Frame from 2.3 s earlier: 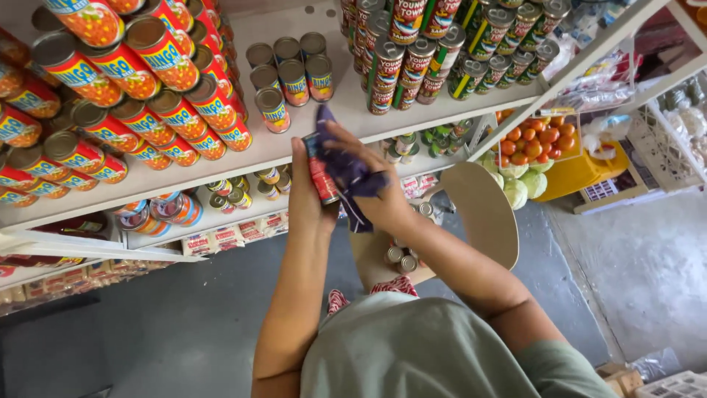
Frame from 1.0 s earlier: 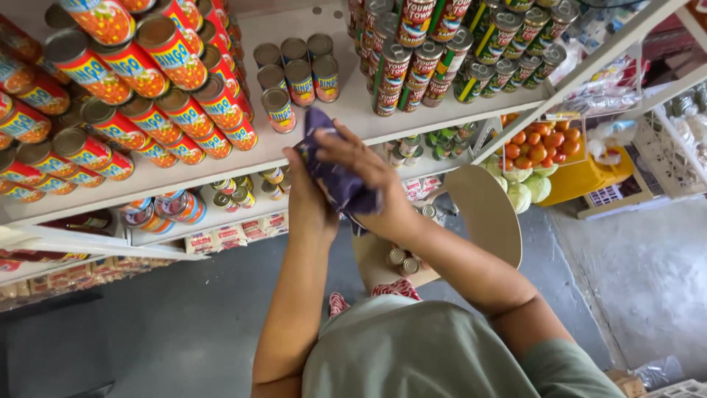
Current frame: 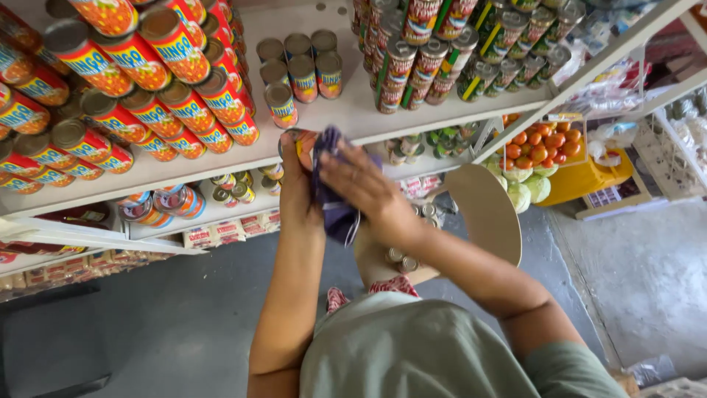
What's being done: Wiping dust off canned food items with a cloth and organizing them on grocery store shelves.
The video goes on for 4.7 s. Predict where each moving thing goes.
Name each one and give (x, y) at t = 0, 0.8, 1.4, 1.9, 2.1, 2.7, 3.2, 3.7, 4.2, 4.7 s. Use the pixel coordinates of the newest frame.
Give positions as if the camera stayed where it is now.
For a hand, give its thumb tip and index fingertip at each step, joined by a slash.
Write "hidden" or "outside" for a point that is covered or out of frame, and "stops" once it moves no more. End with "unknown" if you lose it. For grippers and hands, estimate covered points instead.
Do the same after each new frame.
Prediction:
purple cloth with white stripes: (335, 188) (374, 182) (376, 183) (351, 218) (356, 193) (347, 184) (359, 161) (341, 128) (326, 138) (391, 184)
small Bingo can: (304, 150) (301, 156) (315, 170) (334, 173) (332, 176) (333, 187) (326, 139) (315, 110) (305, 108) (309, 121)
left hand: (282, 146)/(315, 137) (286, 141)/(309, 144) (326, 166)/(310, 155) (344, 175)/(331, 147) (349, 177)/(334, 149) (310, 165)/(320, 153) (350, 141)/(319, 114) (322, 116)/(305, 97) (307, 125)/(290, 93) (358, 206)/(354, 191)
right hand: (329, 200)/(321, 174) (364, 187)/(359, 158) (375, 198)/(368, 171) (351, 211)/(341, 188) (352, 199)/(343, 176) (341, 207)/(338, 180) (339, 163)/(348, 159) (328, 127)/(334, 125) (318, 136)/(325, 131) (387, 186)/(394, 181)

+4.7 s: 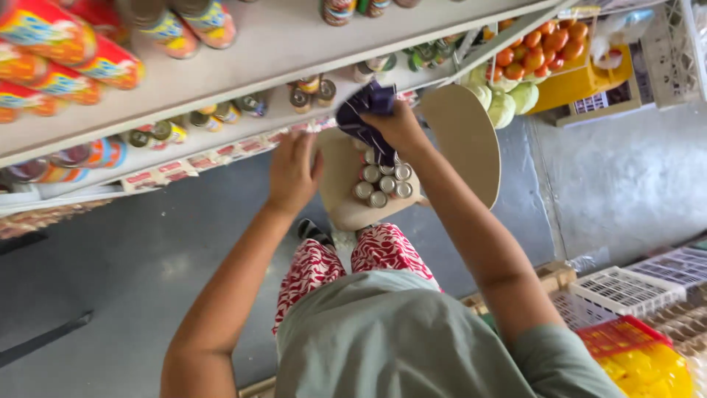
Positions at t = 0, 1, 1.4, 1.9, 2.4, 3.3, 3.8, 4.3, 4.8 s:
purple cloth with white stripes: (365, 114) (402, 163) (358, 157) (264, 219) (265, 211) (264, 234) (279, 223) (367, 128) (300, 180)
small Bingo can: hidden (368, 165) (329, 177) (265, 140) (245, 152) hidden hidden (286, 156) hidden
left hand: (320, 149)/(314, 131) (366, 173)/(351, 141) (348, 190)/(308, 150) (225, 140)/(277, 132) (214, 152)/(257, 119) (295, 174)/(261, 142) (300, 169)/(268, 137) (290, 145)/(269, 116) (248, 119)/(274, 107)
right hand: (359, 118)/(368, 109) (401, 157)/(402, 156) (340, 155)/(336, 157) (260, 233)/(239, 208) (258, 211)/(241, 184) (266, 266)/(247, 218) (272, 244)/(260, 203) (338, 140)/(342, 124) (275, 198)/(276, 155)

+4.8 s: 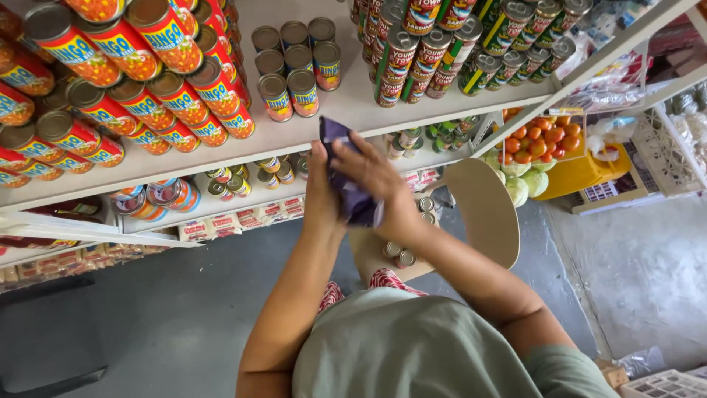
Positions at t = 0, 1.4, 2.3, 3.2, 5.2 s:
purple cloth with white stripes: (351, 177) (374, 178) (337, 180) (347, 169) (394, 175)
small Bingo can: hidden (300, 146) hidden (332, 184) hidden
left hand: (310, 146)/(324, 147) (318, 136)/(269, 122) (295, 152)/(333, 142) (304, 144)/(329, 142) unknown
right hand: (333, 189)/(335, 159) (356, 168)/(362, 150) (330, 192)/(321, 160) (332, 189)/(328, 161) (395, 171)/(395, 167)

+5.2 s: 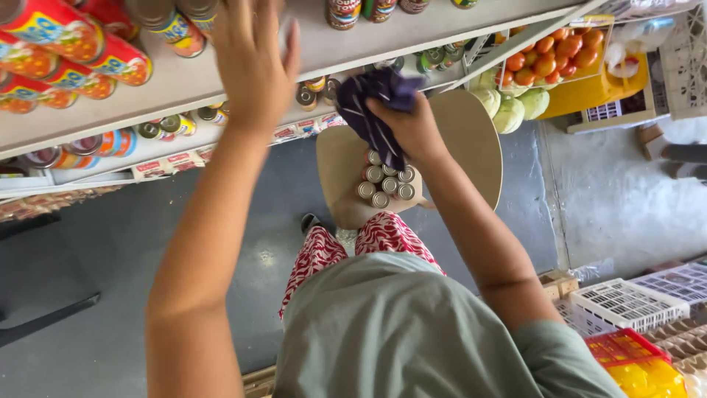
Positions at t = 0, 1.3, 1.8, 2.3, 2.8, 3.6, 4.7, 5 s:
purple cloth with white stripes: (373, 108) (318, 163) (245, 163) (367, 117) (250, 196) (251, 145) (240, 221) (263, 202)
small Bingo can: hidden (312, 94) (241, 110) (259, 100) (257, 100) (270, 143) (243, 116) (246, 114)
right hand: (374, 104)/(375, 97) (317, 186)/(301, 140) (208, 170)/(179, 109) (318, 134)/(324, 99) (243, 227)/(224, 182) (244, 195)/(224, 146) (237, 234)/(216, 180) (245, 213)/(228, 174)

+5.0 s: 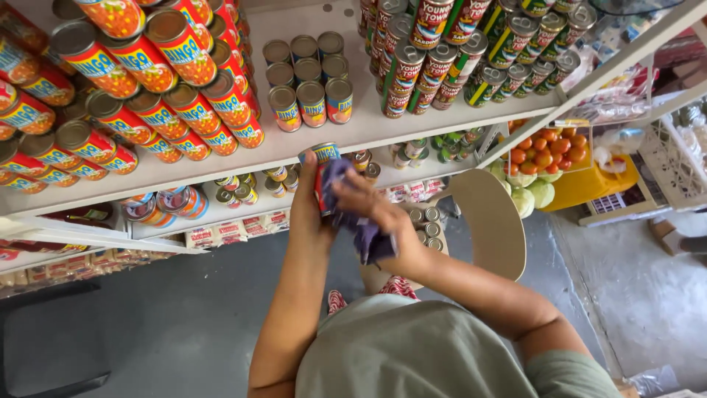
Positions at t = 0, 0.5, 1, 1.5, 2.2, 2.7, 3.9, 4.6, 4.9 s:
purple cloth with white stripes: (356, 210) (344, 186) (357, 204) (339, 188) (349, 183) (341, 205) (351, 200) (360, 195) (343, 193)
small Bingo can: (326, 175) (330, 195) (327, 168) (328, 176) (331, 189) (316, 158) (326, 187) (334, 196) (337, 197)
left hand: (302, 157)/(337, 158) (300, 154)/(331, 149) (294, 149)/(336, 148) (297, 153)/(335, 147) (297, 152)/(328, 158) (275, 135)/(320, 140) (356, 200)/(330, 172) (357, 197)/(334, 172) (349, 197)/(343, 184)
right hand: (344, 216)/(336, 192) (341, 220)/(329, 191) (347, 215)/(337, 185) (335, 228)/(324, 186) (345, 189)/(332, 164) (334, 220)/(327, 192) (343, 210)/(337, 179) (350, 213)/(346, 183) (332, 208)/(326, 184)

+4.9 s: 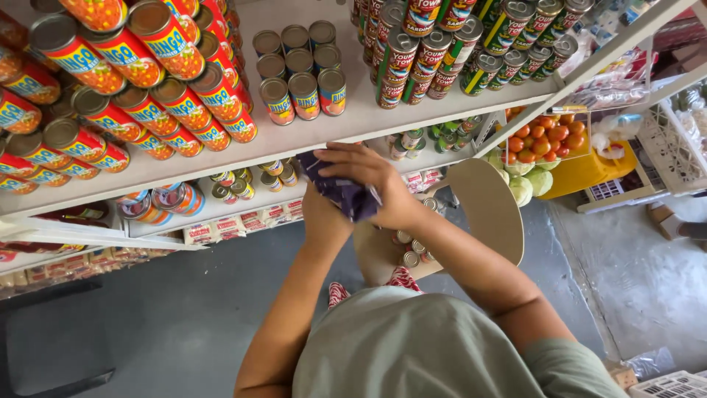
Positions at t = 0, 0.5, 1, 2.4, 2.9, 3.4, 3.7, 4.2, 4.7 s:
purple cloth with white stripes: (340, 186) (366, 168) (379, 178) (298, 64) (409, 233) (418, 305) (425, 254) (353, 167) (330, 163)
small Bingo can: (336, 189) (342, 188) (280, 50) (263, 43) (264, 37) (266, 30) (268, 23) stops
small Bingo can: (410, 260) (410, 260) (410, 260) (410, 260) (410, 260) (403, 275) (388, 244) (357, 208) (303, 145)
left hand: (348, 190)/(340, 176) (374, 192)/(341, 165) (306, 58)/(264, 31) (266, 57)/(232, 30) (383, 242)/(379, 229) (404, 276)/(400, 272) (398, 249)/(387, 238) (320, 143)/(341, 133) (272, 133)/(314, 123)
right hand: (329, 201)/(323, 177) (346, 161)/(341, 171) (373, 165)/(374, 173) (297, 66)/(289, 32) (408, 242)/(410, 223) (413, 298)/(413, 279) (423, 255)/(419, 250) (346, 186)/(334, 153) (318, 173)/(319, 150)

